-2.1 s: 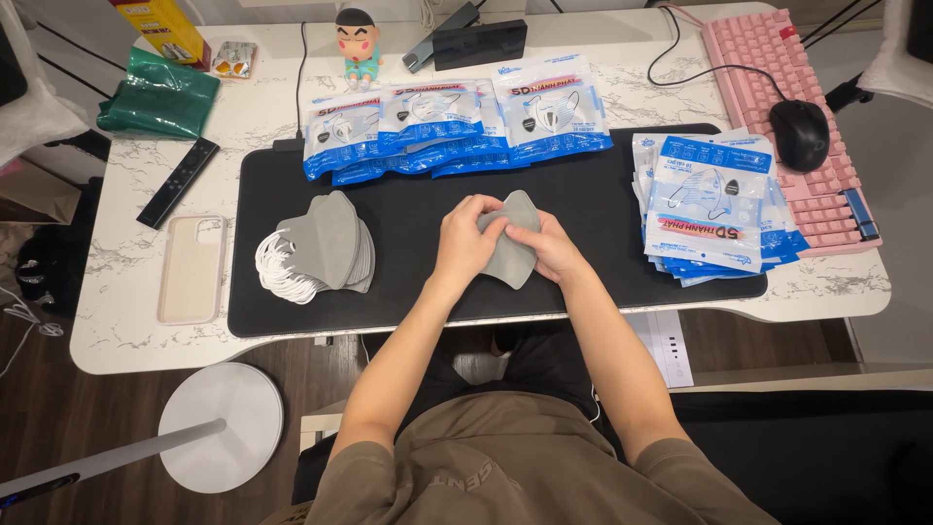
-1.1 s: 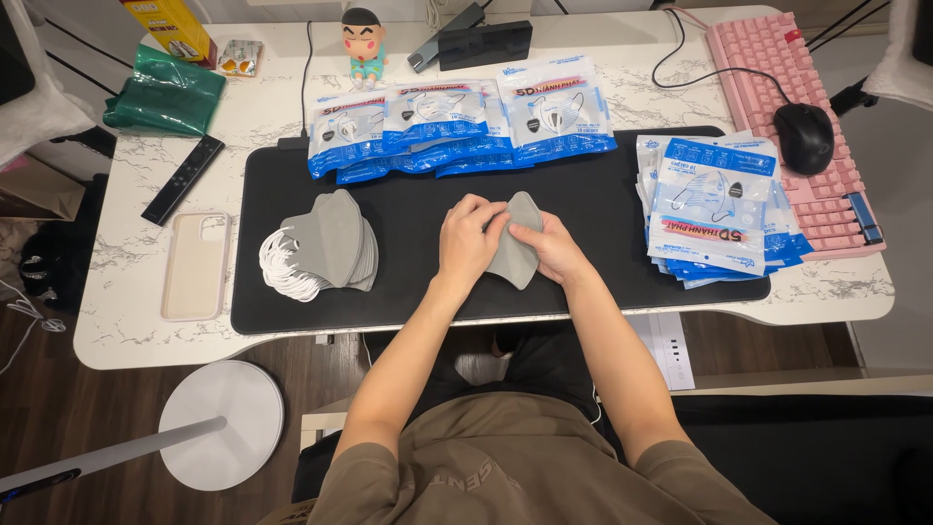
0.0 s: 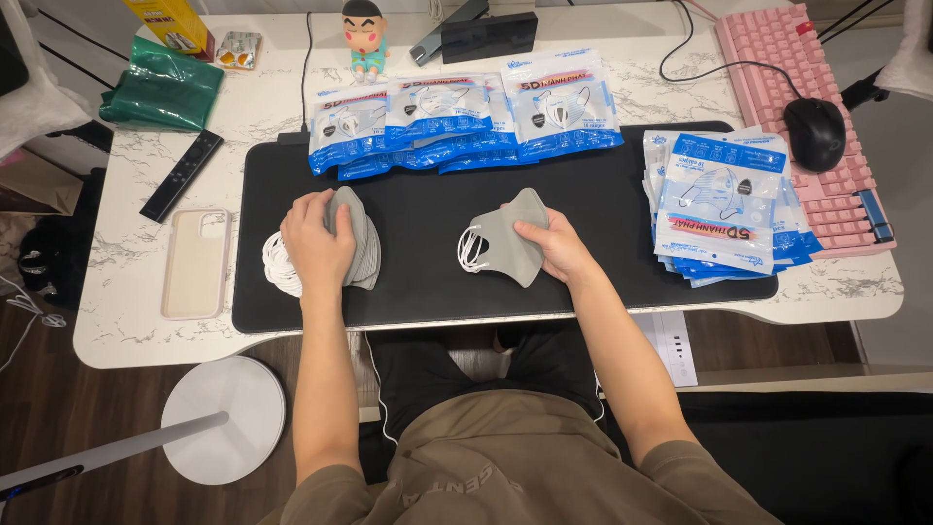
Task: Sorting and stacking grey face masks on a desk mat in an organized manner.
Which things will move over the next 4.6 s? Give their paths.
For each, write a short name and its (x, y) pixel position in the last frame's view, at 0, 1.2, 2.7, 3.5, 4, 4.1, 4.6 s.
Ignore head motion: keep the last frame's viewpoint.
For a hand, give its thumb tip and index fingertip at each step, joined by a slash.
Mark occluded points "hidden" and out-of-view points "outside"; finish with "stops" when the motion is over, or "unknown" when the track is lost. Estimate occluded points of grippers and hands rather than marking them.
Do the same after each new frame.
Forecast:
grey face mask: (343, 230) (345, 230) (521, 238) hidden hidden hidden hidden
left hand: (342, 204)/(333, 194) (328, 208)/(325, 204) (515, 204)/(511, 205) (459, 192)/(456, 196) (331, 204)/(333, 198) stops

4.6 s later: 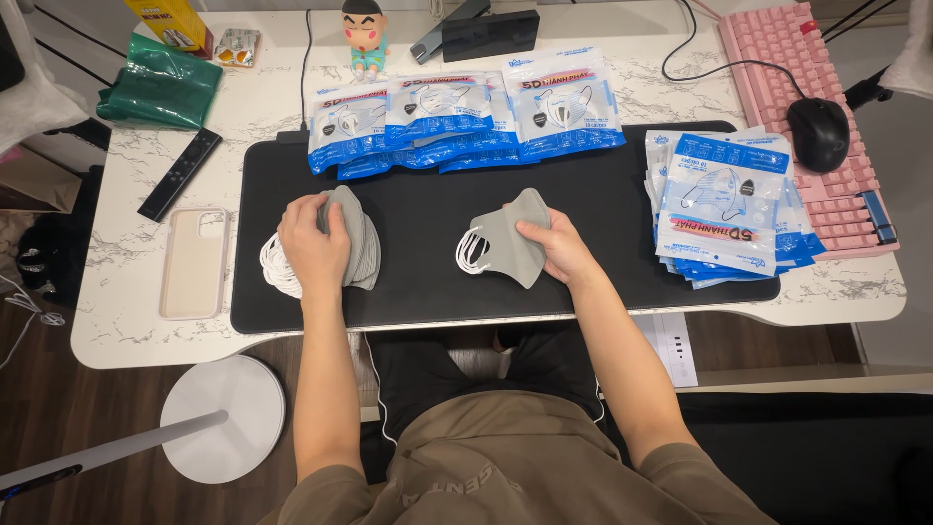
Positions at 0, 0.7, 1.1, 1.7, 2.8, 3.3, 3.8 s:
small bunch of grey face masks: (509, 239) (509, 239) (509, 239) (531, 239) (522, 242) (515, 241) (509, 239)
grey face mask: (347, 232) (346, 230) (347, 234) (500, 239) (523, 241) hidden hidden
left hand: (333, 202)/(327, 198) (320, 206)/(321, 209) (323, 200)/(322, 206) (489, 205)/(483, 205) (517, 204)/(506, 209) (497, 204)/(487, 203) (337, 201)/(337, 198)

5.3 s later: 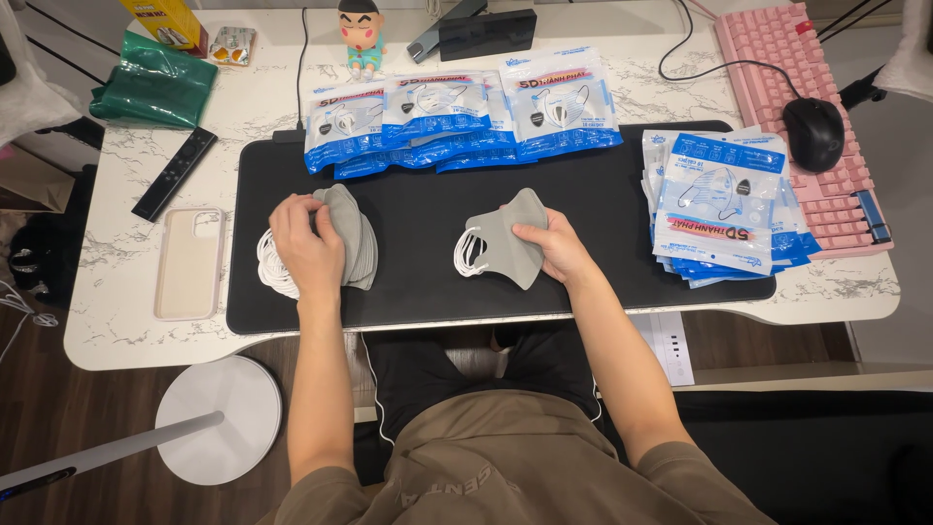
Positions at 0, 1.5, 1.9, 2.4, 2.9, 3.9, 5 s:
grey face mask: (343, 230) (526, 238) (526, 238) hidden hidden hidden hidden
grey face mask: hidden (341, 232) (341, 232) (341, 232) (341, 232) (341, 232) (360, 235)
left hand: (320, 206)/(320, 207) (515, 203)/(509, 207) (514, 205)/(507, 205) (431, 190)/(430, 187) (332, 206)/(330, 204) (331, 206)/(323, 201) (339, 211)/(340, 211)

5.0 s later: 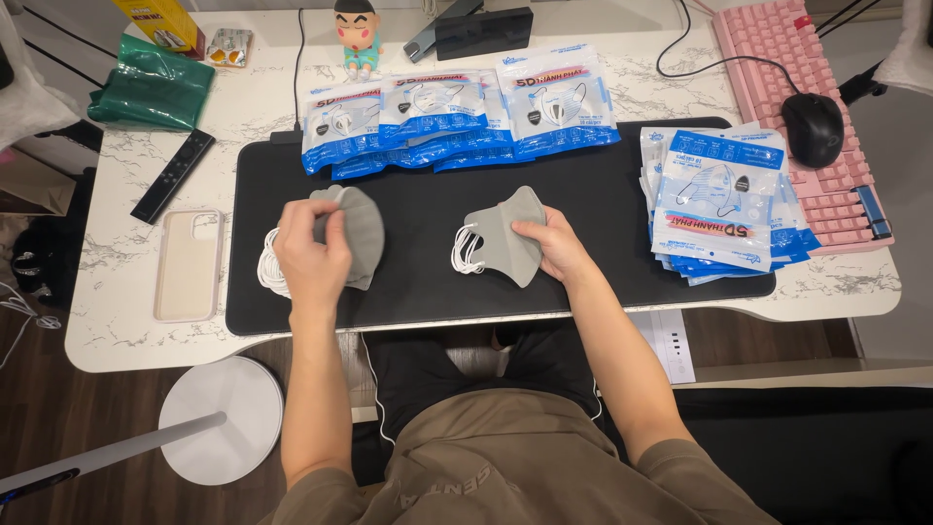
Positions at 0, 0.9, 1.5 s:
small bunch of grey face masks: (504, 238) (525, 238) (521, 240)
grey face mask: (354, 236) (524, 236) (522, 239)
left hand: (335, 212)/(336, 212) (512, 206)/(509, 200) (511, 208)/(513, 204)
right hand: (508, 220)/(505, 211) (539, 193)/(520, 201) (512, 223)/(513, 220)

